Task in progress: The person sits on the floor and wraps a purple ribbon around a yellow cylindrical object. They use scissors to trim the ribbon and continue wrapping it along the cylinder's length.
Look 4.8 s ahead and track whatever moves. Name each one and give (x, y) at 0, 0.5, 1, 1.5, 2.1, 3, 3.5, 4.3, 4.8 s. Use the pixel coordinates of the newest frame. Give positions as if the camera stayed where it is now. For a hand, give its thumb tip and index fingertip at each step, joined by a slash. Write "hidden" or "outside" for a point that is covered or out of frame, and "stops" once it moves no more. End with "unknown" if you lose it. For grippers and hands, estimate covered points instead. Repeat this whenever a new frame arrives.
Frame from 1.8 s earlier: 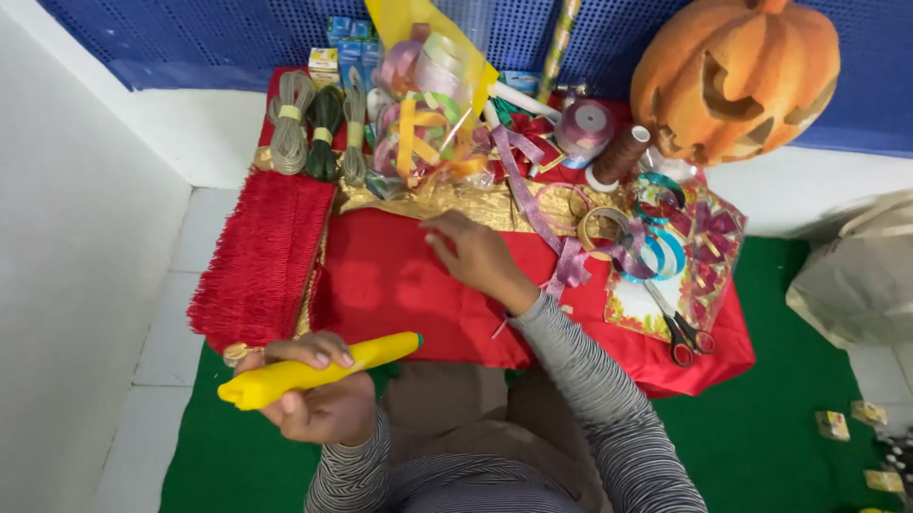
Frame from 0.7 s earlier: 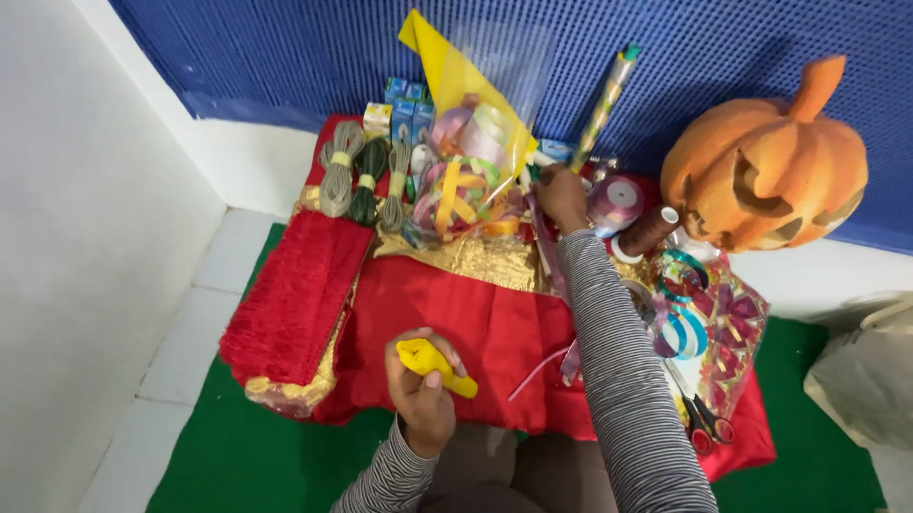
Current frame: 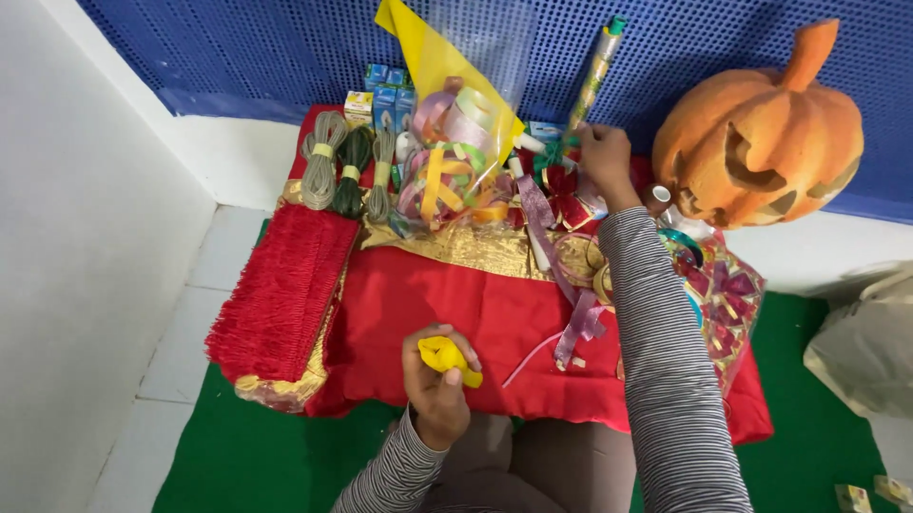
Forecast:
yellow cylinder: (449, 361) (456, 349) (459, 343) (445, 344) (448, 343) (482, 346) (479, 348) (481, 344) (520, 341)
red and gold bow: (573, 204) (573, 204) (573, 204) (574, 243) (590, 258) stops
left hand: (452, 366)/(449, 334) (464, 356)/(460, 324) (467, 350)/(464, 321) (453, 351)/(449, 323) (457, 351)/(453, 323) (491, 357)/(491, 327) (486, 359)/(488, 329) (489, 354)/(490, 325) (526, 356)/(510, 315)
right hand: (583, 123)/(569, 136) (598, 90)/(588, 104) (561, 192)/(526, 159) (578, 232)/(565, 209) (592, 179)/(588, 183) (559, 162)/(561, 162) (561, 179)/(549, 170) (545, 161)/(575, 131) (642, 199)/(633, 211)

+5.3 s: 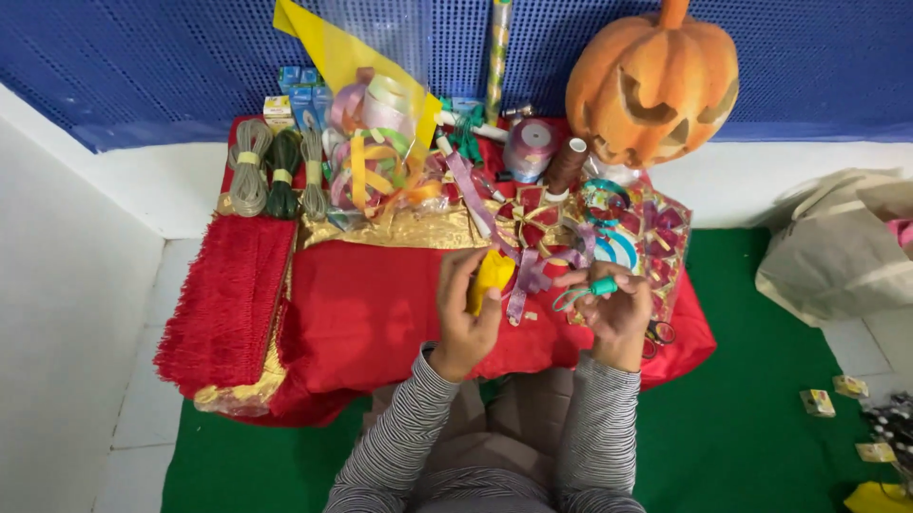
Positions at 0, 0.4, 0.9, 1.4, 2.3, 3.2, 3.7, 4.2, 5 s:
yellow cylinder: (491, 279) (508, 271) (519, 288) (521, 309) (516, 319) (519, 321) (517, 327) stops
green plastic end cap: (602, 286) (611, 268) (603, 257) (633, 327) (589, 358) (635, 318) (605, 322) (561, 322) (562, 297)
left hand: (492, 287)/(486, 250) (506, 277)/(484, 232) (521, 291)/(522, 248) (538, 317)/(516, 282) (534, 320)/(537, 291) (540, 326)/(533, 296) (540, 331)/(537, 306) stops
right hand: (618, 277)/(608, 293) (626, 264)/(616, 276) (589, 267)/(600, 244) (605, 320)/(614, 312) (556, 343)/(565, 332) (595, 326)/(599, 321) (565, 322)/(572, 326) (547, 311)/(543, 315) (560, 301)/(559, 273)

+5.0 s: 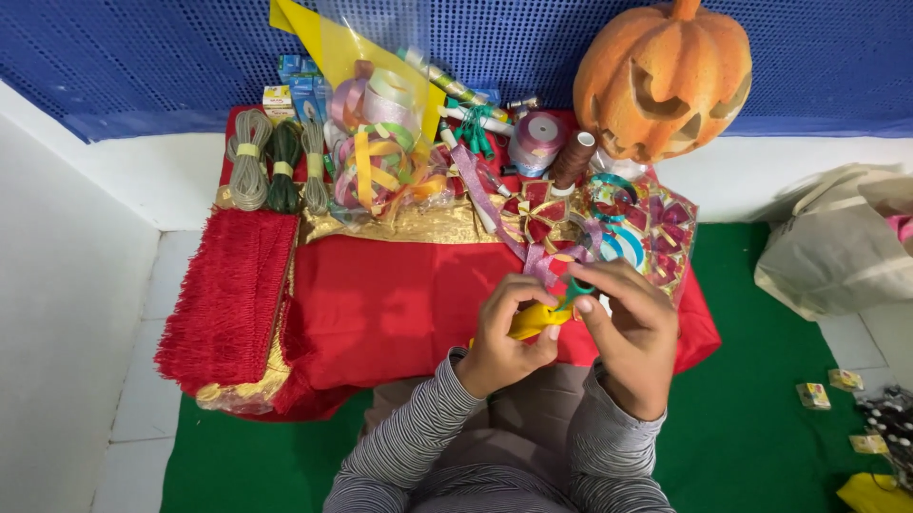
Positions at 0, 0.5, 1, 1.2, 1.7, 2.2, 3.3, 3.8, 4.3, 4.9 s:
yellow cylinder: (529, 322) (528, 322) (524, 322) (523, 324) (527, 326) (522, 324) (523, 322) (520, 317) (517, 315) (483, 291)
green plastic end cap: (578, 291) (587, 295) (576, 304) (578, 310) (574, 304) (583, 311) (552, 306) (536, 303) (529, 304) (483, 258)
left hand: (557, 324)/(550, 298) (556, 328)/(547, 308) (555, 325)/(543, 292) (556, 329)/(545, 305) (558, 331)/(551, 308) (553, 328)/(546, 305) (549, 319)/(543, 293) (538, 315)/(529, 285) (532, 317)/(522, 286) (478, 297)/(463, 248)
right hand: (576, 294)/(576, 266) (588, 301)/(593, 273) (576, 311)/(576, 285) (573, 320)/(571, 295) (579, 311)/(571, 287) (589, 312)/(589, 295) (558, 312)/(550, 289) (546, 308)/(532, 282) (542, 317)/(525, 283) (656, 317)/(682, 283)

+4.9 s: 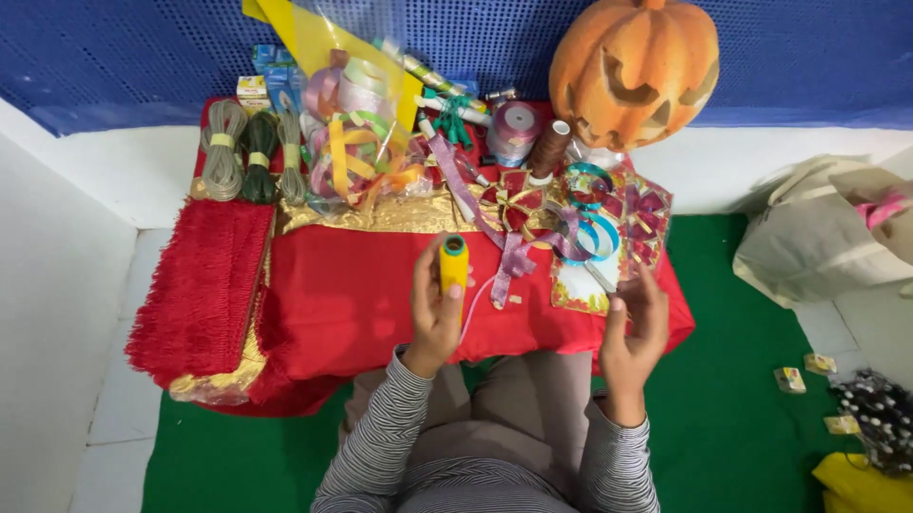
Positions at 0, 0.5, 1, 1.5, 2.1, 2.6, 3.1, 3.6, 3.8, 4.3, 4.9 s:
yellow cylinder: (454, 278) (449, 265) (438, 269) (466, 304) (363, 282) (323, 270) (360, 278) (368, 282) (379, 283) (354, 291) (346, 300)
green plastic end cap: (454, 245) (447, 206) (443, 191) (465, 218) (318, 202) (288, 186) (355, 192) (372, 197) (389, 199) (355, 206) (348, 210)
purple glitter ribbon: (514, 261) (514, 261) (508, 257) (518, 277) (456, 276) (390, 275) (393, 274) (400, 274) (404, 273) (394, 277) (387, 276)
left hand: (448, 284)/(434, 235) (450, 279)/(447, 256) (442, 273)/(433, 254) (496, 299)/(479, 283) (398, 271)/(374, 262) (348, 261)/(328, 246) (381, 266)/(356, 249) (390, 267)/(356, 242) (404, 274)/(371, 241) (378, 282)/(346, 258) (371, 286)/(347, 262)
right hand: (624, 300)/(647, 267) (554, 278)/(543, 259) (521, 264)/(523, 256) (498, 319)/(498, 312) (562, 302)/(567, 274) (545, 298)/(545, 281) (516, 299)/(515, 289) (585, 281)/(585, 276) (551, 287)/(549, 281) (541, 294)/(539, 283) (545, 290)/(555, 290)

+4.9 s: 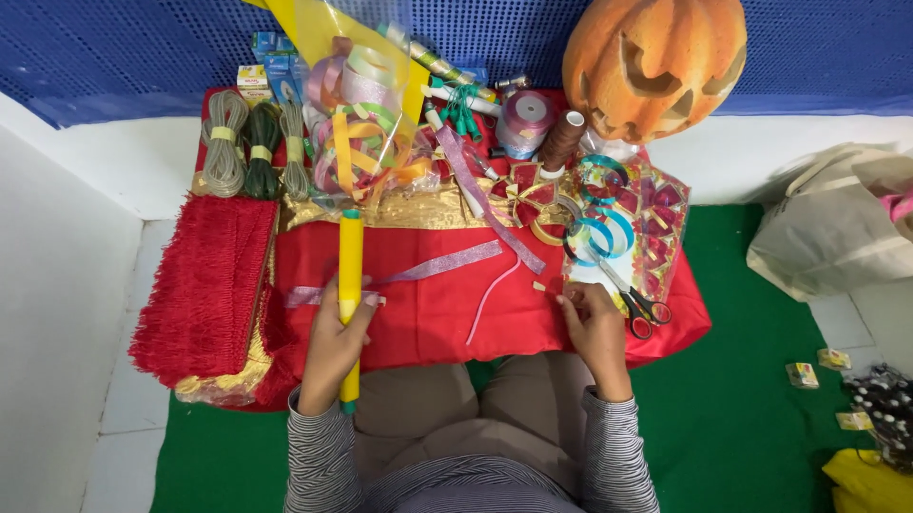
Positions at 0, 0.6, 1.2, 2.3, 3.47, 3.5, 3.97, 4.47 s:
yellow cylinder: (349, 308) (337, 315) (438, 314) (437, 300) stops
green plastic end cap: (351, 214) (308, 222) (436, 225) (421, 215) stops
purple glitter ribbon: (475, 195) (475, 195) (475, 195) (475, 195) (491, 199) (499, 201) (610, 177) (716, 200)
left hand: (375, 294)/(351, 267) (350, 293)/(344, 276) (423, 291)/(456, 281) (426, 280)/(436, 269) stops
right hand: (556, 295)/(566, 295) (557, 297)/(559, 285) (546, 275)/(546, 272) (549, 253)/(558, 243) (580, 209)/(571, 197) (585, 205)/(573, 192) (731, 137)/(720, 131) (802, 128)/(796, 118)

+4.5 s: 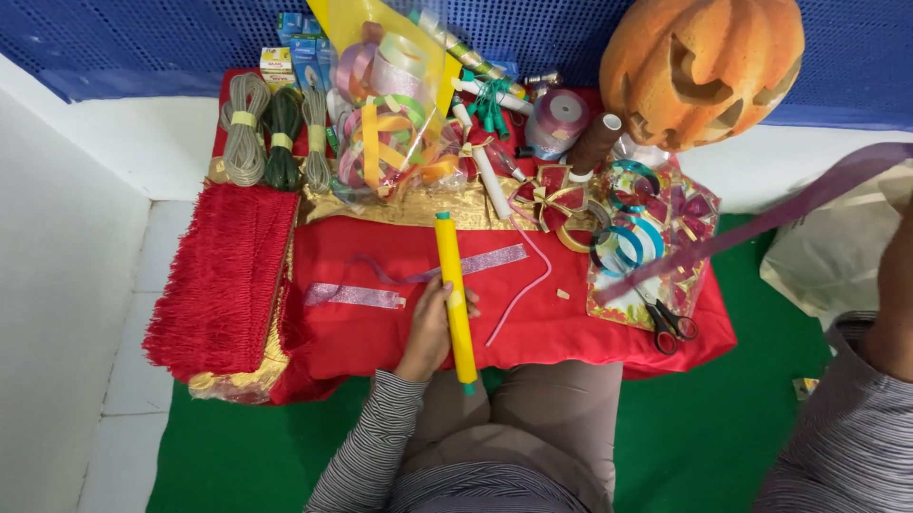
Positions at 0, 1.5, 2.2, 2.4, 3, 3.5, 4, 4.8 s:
yellow cylinder: (456, 302) (453, 301) (466, 318) (497, 336) (495, 338) (494, 338) (487, 333) (485, 333)
green plastic end cap: (442, 217) (440, 215) (481, 239) (541, 267) (543, 274) (544, 275) (519, 257) (509, 253)
purple glitter ribbon: (770, 218) (573, 195) stops
black and red scissors: (658, 311) (658, 311) (658, 311) (658, 311) (658, 311) (653, 309) (655, 318) (595, 392)
left hand: (448, 284)/(460, 273) (446, 282)/(453, 271) (496, 320)/(491, 287) (536, 348)/(525, 314) (523, 347)/(518, 341) (524, 352)/(521, 341) (519, 337)/(515, 327) (518, 332)/(513, 329)
right hand: (872, 147)/(866, 136) (521, 254)/(524, 245) (513, 343)/(514, 339) (529, 351)/(526, 347) (560, 328)/(557, 320) (667, 339)/(675, 317) (653, 349)/(673, 332) (589, 431)/(590, 394)

